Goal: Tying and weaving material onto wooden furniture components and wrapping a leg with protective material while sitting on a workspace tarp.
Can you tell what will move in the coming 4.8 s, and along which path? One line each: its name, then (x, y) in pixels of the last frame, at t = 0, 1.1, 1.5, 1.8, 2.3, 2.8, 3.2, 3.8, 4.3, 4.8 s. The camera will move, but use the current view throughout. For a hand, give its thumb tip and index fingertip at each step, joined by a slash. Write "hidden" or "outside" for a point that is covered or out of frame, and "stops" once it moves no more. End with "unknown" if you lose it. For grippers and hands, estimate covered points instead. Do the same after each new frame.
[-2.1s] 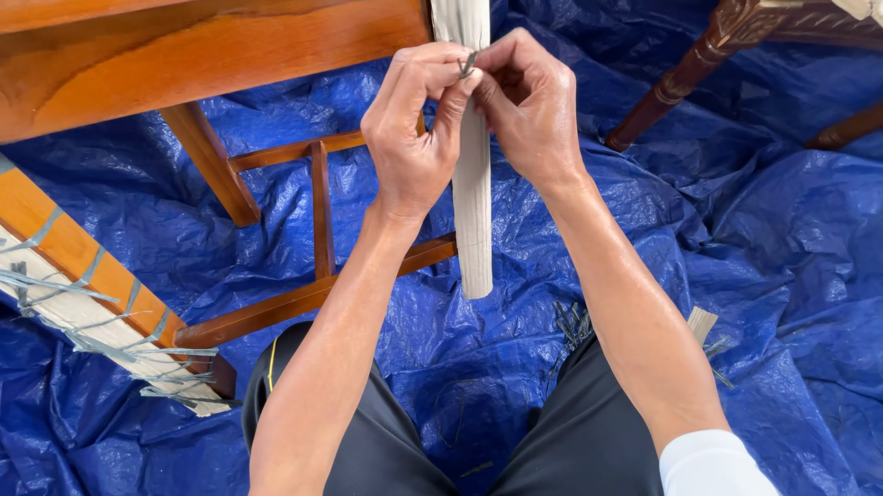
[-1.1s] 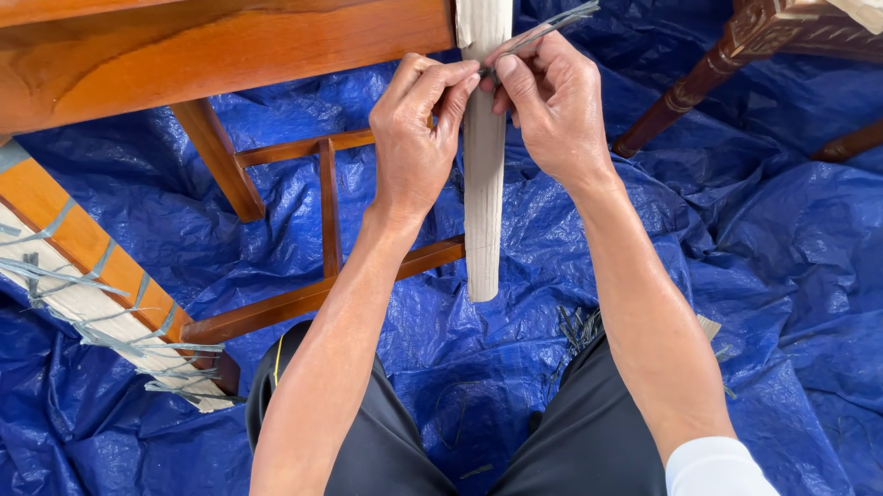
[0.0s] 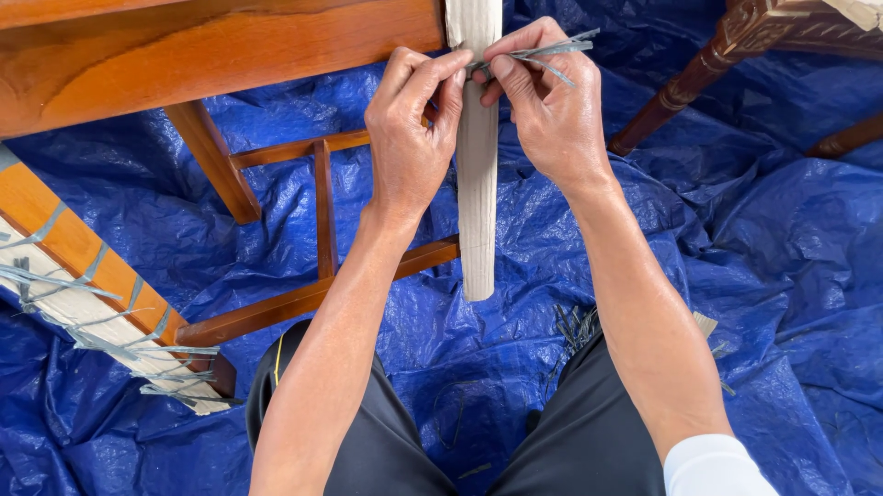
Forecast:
grey plastic twine strip: (483, 63) (485, 78) (476, 75) (473, 82) (475, 76) (470, 75) (468, 81) (474, 80) (491, 88) (478, 90)
left hand: (463, 74)/(468, 51) (478, 84)/(469, 79) (469, 77)/(463, 79) (466, 76)/(461, 78) (478, 94)/(465, 95) (469, 94)/(461, 91) (476, 100)/(457, 95) (469, 107)/(455, 105) (467, 109)/(448, 115) (463, 101)/(440, 109)
right hand: (493, 54)/(486, 62) (488, 58)/(503, 62) (481, 79)/(483, 71) (481, 88)/(483, 82) (485, 81)/(480, 87) (484, 80)/(474, 90) (483, 69)/(484, 95) (470, 82)/(473, 84) (471, 84)/(473, 89) (493, 63)/(497, 77)

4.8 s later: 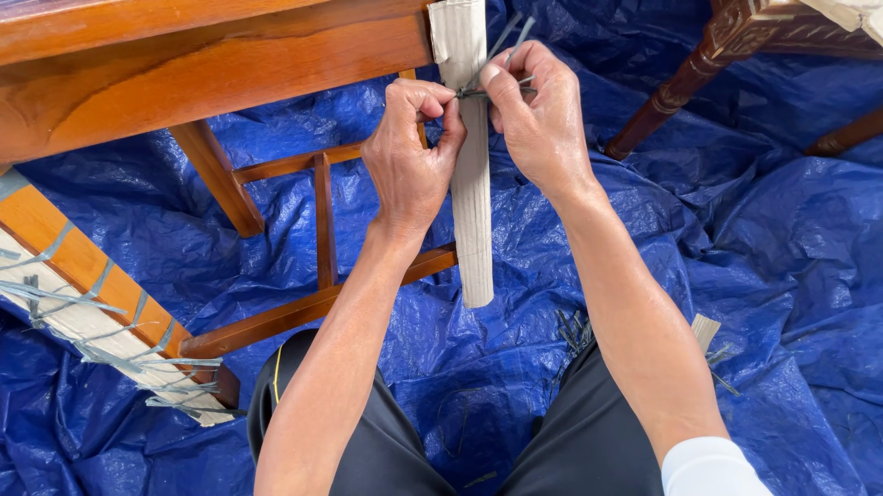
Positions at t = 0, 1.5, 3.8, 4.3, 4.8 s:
grey plastic twine strip: (472, 92) (520, 53) stops
cardboard piece with tangled twine: (705, 340) (705, 340) (711, 399) (693, 394) (682, 351)
right hand: (487, 66)/(491, 79) (600, 17)/(577, 24) (645, 430)/(670, 430) (619, 430)/(653, 428) (607, 389)/(617, 379)

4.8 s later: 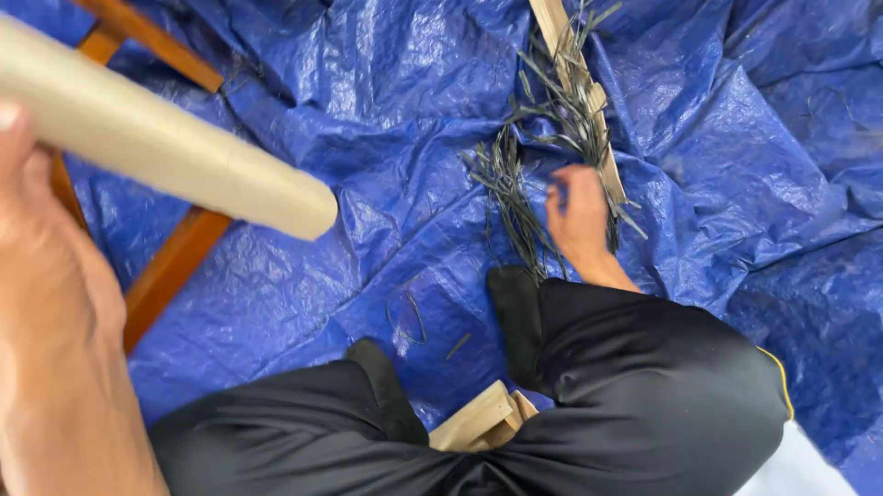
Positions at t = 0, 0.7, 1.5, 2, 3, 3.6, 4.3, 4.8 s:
grey plastic twine strip: hidden hidden (523, 139) outside outside outside outside outside
left hand: outside/(14, 95) outside (33, 223)/outside (90, 66)/(52, 24) outside outside outside outside
right hand: (555, 188)/(559, 174) (523, 183)/(529, 177) (531, 142)/(533, 139) outside outside outside outside outside

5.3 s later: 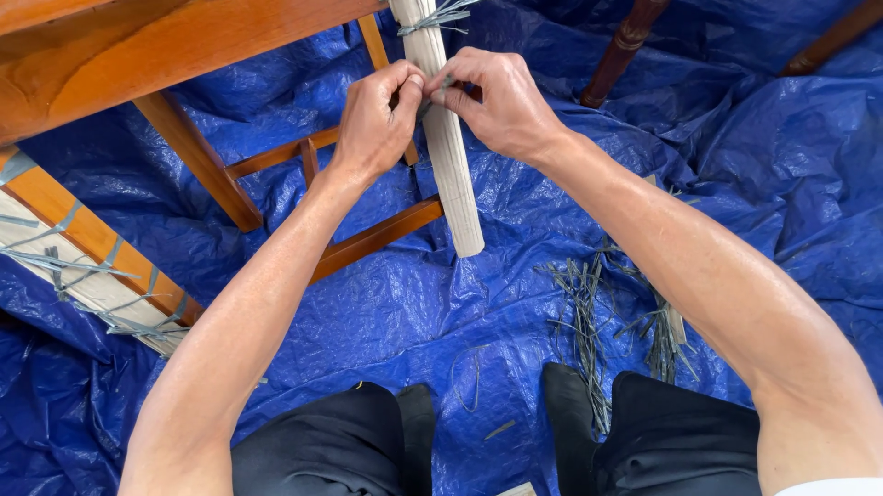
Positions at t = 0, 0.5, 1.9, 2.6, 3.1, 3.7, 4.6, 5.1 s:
grey plastic twine strip: (433, 87) (430, 96) (429, 87) (438, 82) (411, 74) (418, 85) (419, 78) (419, 93)
left hand: (419, 78)/(426, 92) (421, 65)/(436, 119) (427, 74)/(432, 96) (415, 76)/(405, 87) (428, 73)/(419, 78) (391, 62)/(386, 77) (423, 63)/(416, 69) (421, 81)/(419, 68)
right hand: (434, 92)/(434, 87) (439, 91)/(448, 85) (435, 89)/(444, 85) (469, 67)/(484, 68) (447, 65)/(439, 58) (444, 67)/(436, 70) (426, 76)/(428, 73) (427, 74)/(430, 76)

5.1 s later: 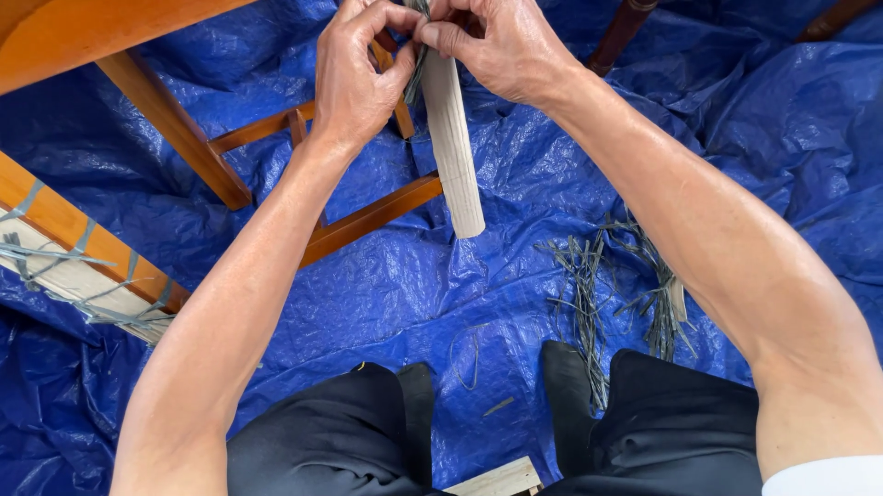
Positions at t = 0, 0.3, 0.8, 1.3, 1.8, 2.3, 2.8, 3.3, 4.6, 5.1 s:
grey plastic twine strip: (418, 50) (417, 45) (415, 40) (414, 33) (416, 39) (448, 33) (448, 33) (448, 33) hidden hidden
left hand: (419, 41)/(417, 25) (419, 50)/(417, 28) (423, 48)/(410, 37) (415, 29)/(419, 9) (401, 34)/(395, 25) (425, 101)/(415, 93) (435, 106)/(426, 101) (434, 117)/(426, 106) (396, 168)/(399, 151) unknown
right hand: (426, 33)/(429, 35) (429, 42)/(430, 34) (440, 41)/(437, 28) (442, 37)/(444, 25) (457, 48)/(459, 40) (465, 187)/(472, 140) (463, 180)/(464, 168) (475, 195)/(487, 169) (567, 327)/(619, 317) (569, 319)/(596, 316)

